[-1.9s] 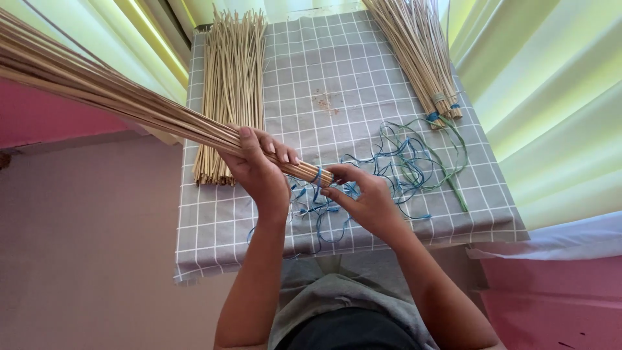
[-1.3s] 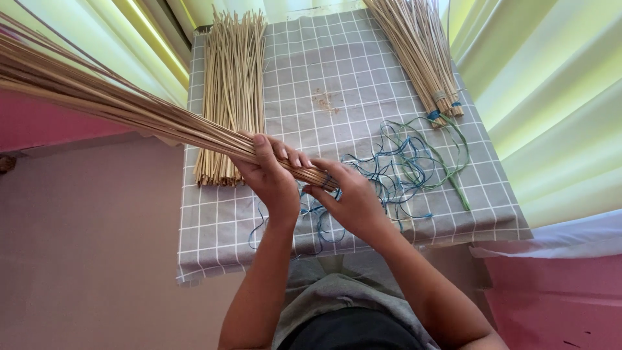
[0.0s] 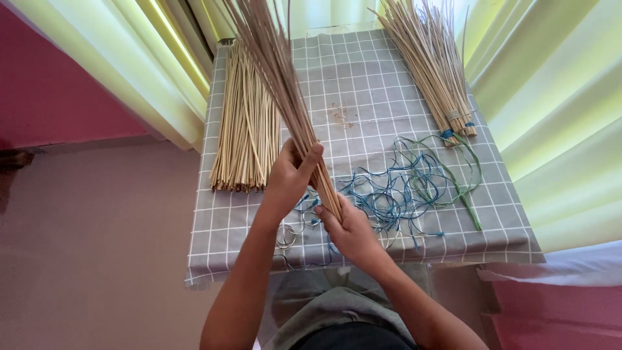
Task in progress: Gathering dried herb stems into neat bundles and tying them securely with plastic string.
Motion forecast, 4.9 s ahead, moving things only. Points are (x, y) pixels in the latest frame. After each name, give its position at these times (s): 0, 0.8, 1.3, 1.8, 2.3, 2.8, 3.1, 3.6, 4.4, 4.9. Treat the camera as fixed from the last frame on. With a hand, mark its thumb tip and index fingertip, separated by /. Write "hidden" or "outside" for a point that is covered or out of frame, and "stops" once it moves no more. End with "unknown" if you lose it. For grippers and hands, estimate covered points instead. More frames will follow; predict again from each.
dried stem bundle: (287, 97) (251, 95) (254, 102) (256, 103) hidden hidden hidden hidden hidden hidden
pile of loose dried stems: (247, 119) (247, 119) (247, 119) (250, 103) (244, 95) (249, 98) stops
left hand: (321, 145)/(315, 149) (260, 108)/(248, 114) (261, 111)/(237, 104) (273, 109)/(241, 110) (243, 100)/(233, 95) (253, 113)/(244, 99) (259, 115)/(247, 101) (254, 108)/(243, 102) (265, 119)/(247, 104) (260, 123)/(247, 104)
right hand: (316, 210)/(321, 213) (301, 194)/(301, 187) (299, 191)/(298, 183) (290, 137)/(294, 137) (263, 109)/(277, 103) (261, 125)/(271, 107) (262, 126)/(270, 107) (264, 120)/(278, 106) (268, 119)/(287, 108) (277, 130)/(279, 107)

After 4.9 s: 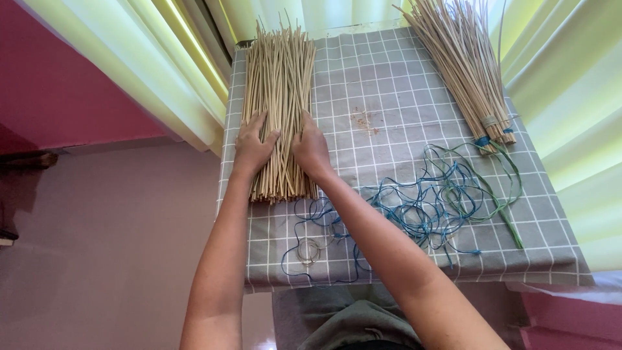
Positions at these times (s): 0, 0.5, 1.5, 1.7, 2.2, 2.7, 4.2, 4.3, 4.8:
left hand: (281, 129)/(267, 110) (277, 129)/(268, 111) (289, 117)/(285, 103) (322, 133)/(323, 133) (332, 167)/(323, 162) (322, 154)/(315, 152) (324, 99)/(332, 99) (279, 86)/(318, 90) (313, 141)/(312, 139)
right hand: (298, 137)/(300, 112) (291, 135)/(300, 112) (317, 128)/(313, 107) (332, 123)/(322, 117) (345, 180)/(347, 182) (349, 190)/(346, 188) (315, 118)/(307, 98) (316, 122)/(315, 95) (400, 124)/(399, 124)

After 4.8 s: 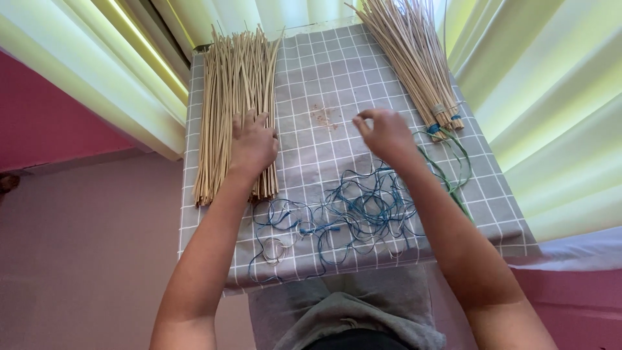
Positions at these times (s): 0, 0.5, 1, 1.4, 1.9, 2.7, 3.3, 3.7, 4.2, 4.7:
dried stem bundle: (415, 61) (415, 61) (416, 55) (419, 58) (353, 108) (265, 132) (281, 137) (280, 136) (254, 143) (221, 166)
pale string tie: (438, 109) hidden hidden hidden (384, 212) (318, 231) (317, 235) (317, 226) (315, 228) (340, 209)
left hand: (273, 143)/(273, 141) (281, 151)/(284, 146) (279, 149)/(278, 145) (296, 148)/(296, 144) (341, 167)/(358, 146) (293, 163)/(297, 163) (294, 170)/(307, 167) (297, 170)/(308, 165) (285, 163)/(293, 172) (265, 164)/(269, 162)
right hand: (353, 121)/(353, 121) (423, 93)/(445, 91) (431, 82)/(448, 74) (442, 96)/(455, 91) (385, 180)/(370, 175) (328, 239)/(322, 214) (325, 243)/(311, 239) (328, 237)/(319, 235) (330, 243)/(329, 236) (348, 205)/(339, 206)

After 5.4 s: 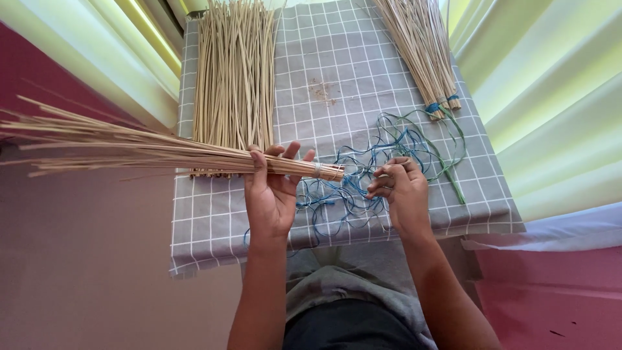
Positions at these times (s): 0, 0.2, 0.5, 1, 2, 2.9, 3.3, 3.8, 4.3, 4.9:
dried stem bundle: (194, 156) (194, 165) (188, 163) (152, 169) (158, 163) (171, 155) (176, 140) (171, 150) (162, 147) (257, 87)
left hand: (252, 155)/(259, 151) (247, 159)/(255, 156) (253, 159)/(259, 156) (205, 159)/(212, 151) (229, 153)/(231, 148) (253, 156)/(255, 150) (265, 162)/(273, 154) (244, 158)/(248, 148) (223, 151)/(226, 142) (311, 152)/(315, 152)
right hand: (388, 167)/(388, 165) (410, 159)/(420, 147) (352, 181)/(358, 155) (392, 155)/(387, 152) (414, 151)/(402, 119) (338, 191)/(331, 192) (332, 171)/(318, 151) (341, 183)/(338, 163) (434, 154)/(422, 124) (313, 208)/(307, 198)

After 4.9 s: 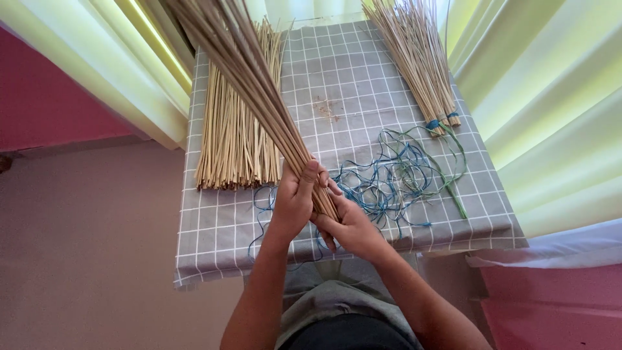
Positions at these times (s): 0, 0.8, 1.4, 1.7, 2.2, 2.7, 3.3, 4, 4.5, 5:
dried stem bundle: (264, 102) (239, 80) (241, 96) (244, 96) hidden hidden hidden hidden hidden hidden
pile of loose dried stems: (233, 122) (233, 122) (233, 122) (233, 122) (236, 94) (224, 87) (235, 91) (238, 98) stops
left hand: (314, 164)/(319, 164) (250, 103)/(234, 102) (250, 114)/(232, 110) (255, 116)/(231, 107) (259, 104)/(226, 103) (241, 99)/(240, 96) (249, 115)/(244, 100) (251, 120)/(242, 101) (246, 123)/(244, 102) (247, 118)/(241, 103)
right hand: (316, 218)/(310, 209) (313, 190)/(305, 182) (311, 195)/(303, 187) (309, 185)/(302, 178) (272, 123)/(278, 117) (243, 121)/(265, 103) (249, 122)/(267, 101) (258, 125)/(274, 109) (246, 122)/(272, 109) (265, 120)/(275, 108)

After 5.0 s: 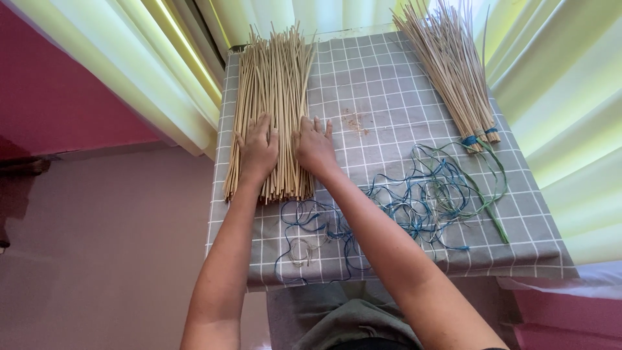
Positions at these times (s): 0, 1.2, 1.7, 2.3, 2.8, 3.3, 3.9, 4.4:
left hand: (276, 129)/(270, 114) (317, 135)/(320, 139) (314, 133)/(319, 129) (334, 145)/(343, 135) (393, 187)/(400, 178) (398, 202)/(404, 187) (347, 174)/(354, 164) (320, 150)/(322, 145)
right hand: (294, 132)/(303, 119) (331, 150)/(331, 148) (344, 151)/(339, 148) (447, 113)/(470, 106) (477, 110)/(487, 117) (489, 166)/(497, 167) (464, 117)/(482, 116) (450, 117)/(469, 109)

